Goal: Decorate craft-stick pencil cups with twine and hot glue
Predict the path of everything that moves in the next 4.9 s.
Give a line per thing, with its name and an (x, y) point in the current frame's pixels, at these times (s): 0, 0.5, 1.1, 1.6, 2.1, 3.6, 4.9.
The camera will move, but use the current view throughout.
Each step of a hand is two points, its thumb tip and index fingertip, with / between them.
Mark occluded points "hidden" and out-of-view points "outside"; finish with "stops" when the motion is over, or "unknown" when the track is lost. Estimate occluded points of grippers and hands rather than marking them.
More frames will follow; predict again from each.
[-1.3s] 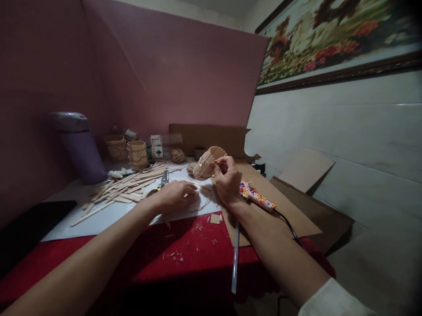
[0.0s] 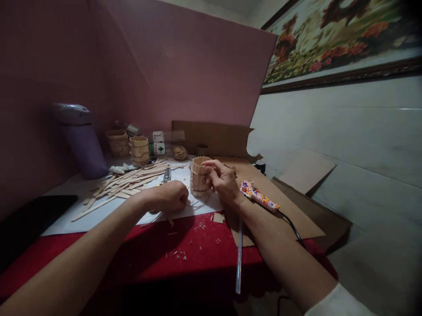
length of jute twine: (192, 203) (194, 180) (189, 170) (179, 158) (179, 162) (208, 186) (193, 206)
left hand: (179, 206)/(181, 209) (199, 182)/(194, 188) (184, 162)/(180, 167) (150, 150)/(150, 152) (160, 152)/(158, 153) (166, 175)/(164, 175) (196, 169)/(194, 175)
right hand: (204, 167)/(201, 165) (199, 174)/(198, 178) (202, 173)/(204, 178) (211, 162)/(218, 177) (204, 171)/(211, 186) (219, 156)/(209, 162) (217, 162)/(187, 166)

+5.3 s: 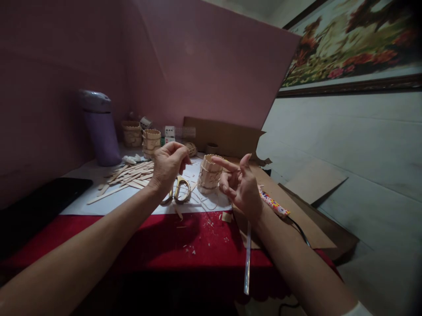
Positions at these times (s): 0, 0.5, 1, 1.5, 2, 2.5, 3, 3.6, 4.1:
length of jute twine: (201, 187) (207, 201) (206, 197) (207, 198) (207, 194) (206, 196) (209, 191) (208, 189) (211, 183)
left hand: (191, 151)/(190, 156) (204, 165)/(206, 170) (201, 160)/(203, 161) (205, 164)/(206, 168) (205, 158)/(204, 163) (194, 156)/(190, 164) (215, 169)/(215, 172) (211, 163)/(208, 167) (211, 169)/(211, 172)
right hand: (248, 150)/(209, 160) (243, 152)/(202, 164) (247, 151)/(208, 165) (246, 153)/(207, 167) (247, 152)/(211, 164) (222, 164)/(216, 169) (217, 166)/(215, 177) stops

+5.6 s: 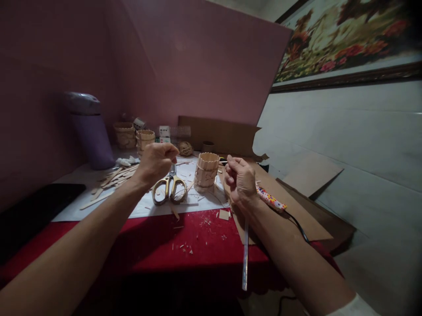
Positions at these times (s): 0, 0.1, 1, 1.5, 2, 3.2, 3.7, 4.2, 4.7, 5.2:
length of jute twine: (201, 162) (202, 162) (212, 180) (215, 171) (205, 168) (201, 173) (223, 224) (224, 223) (226, 220) (226, 219)
left hand: (178, 155)/(180, 160) (178, 158)/(179, 161) (189, 187)/(191, 192) (196, 170)/(192, 171) (201, 166)/(195, 166) (199, 164)/(195, 172) (219, 182)/(209, 192) (205, 166)/(199, 179) (201, 159)/(196, 174) (213, 169)/(204, 180)
right hand: (226, 153)/(232, 164) (227, 153)/(233, 162) (228, 151)/(227, 163) (235, 160)/(230, 149) (212, 162)/(210, 173) (212, 159)/(204, 172) (216, 156)/(212, 170) (221, 155)/(215, 166) (227, 152)/(217, 160) (227, 151)/(215, 160)

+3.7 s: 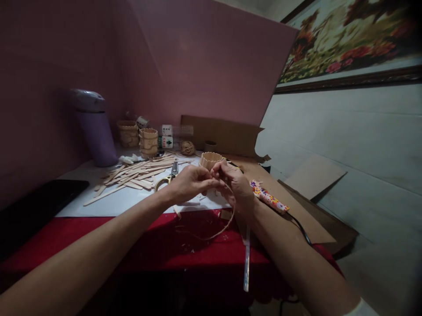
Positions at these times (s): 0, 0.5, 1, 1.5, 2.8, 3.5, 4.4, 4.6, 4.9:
length of jute twine: (226, 224) (226, 223) (228, 220) (229, 219) (234, 209) (227, 184) (208, 178) (205, 174) (205, 175)
left hand: (222, 182)/(211, 191) (208, 165)/(202, 178) (204, 158)/(199, 174) (216, 168)/(207, 179) (235, 248)/(204, 267) (225, 188)/(220, 194) (212, 159)/(205, 163) (202, 160)/(199, 163) (196, 172)/(195, 175)
right hand: (219, 155)/(215, 170) (224, 155)/(218, 165) (231, 152)/(220, 159) (231, 151)/(218, 159) (246, 147)/(229, 157) (256, 153)/(229, 162) (206, 167)/(207, 181) (208, 166)/(209, 178) (209, 168)/(213, 177)

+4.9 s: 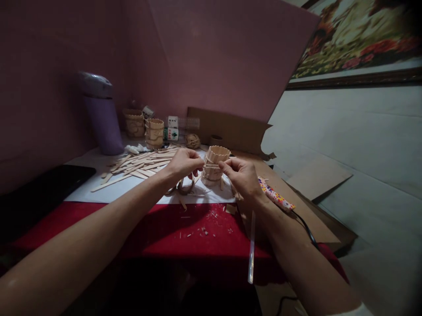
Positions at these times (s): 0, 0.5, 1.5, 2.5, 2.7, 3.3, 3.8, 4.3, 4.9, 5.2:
craft-stick pencil cup with twine bands: (216, 165) (216, 165) (215, 166) (217, 164) (217, 166) (214, 168) (208, 160) (211, 161) (209, 160) (207, 159)
length of jute twine: (212, 168) (213, 166) (209, 169) (217, 163) (219, 163) (219, 158) (215, 159) (216, 160) (217, 159) (214, 159)
left hand: (203, 164)/(202, 167) (213, 159)/(211, 167) (202, 174)/(205, 171) (206, 170)/(208, 160) (209, 168)/(207, 161) (213, 168)/(222, 159) (209, 159)/(213, 154) (212, 161)/(214, 153) (209, 159)/(214, 152) (208, 157)/(211, 151)
right hand: (217, 161)/(220, 171) (219, 164)/(221, 171) (215, 169)/(218, 167) (229, 152)/(231, 163) (230, 152)/(234, 163) (233, 150)/(232, 155) (222, 158)/(223, 164) (222, 157)/(227, 168) (226, 153)/(224, 162) (230, 153)/(226, 154)

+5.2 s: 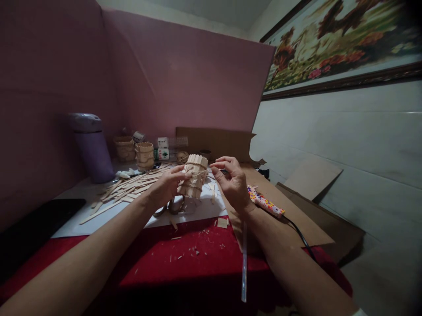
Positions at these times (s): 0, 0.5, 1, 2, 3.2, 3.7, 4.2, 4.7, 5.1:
left hand: (194, 175)/(197, 168) (193, 174)/(193, 168) (197, 177)/(196, 169) (194, 174)/(205, 175) (198, 176)/(201, 175) (198, 180)/(200, 178) (196, 180)/(202, 175) stops
right hand: (212, 168)/(210, 170) (212, 170)/(210, 172) (201, 180)/(198, 171) (207, 179)/(203, 181) (208, 178)/(204, 180) (208, 175)/(208, 177) (212, 172)/(211, 174) (208, 178)/(206, 179) (205, 180)/(204, 183)

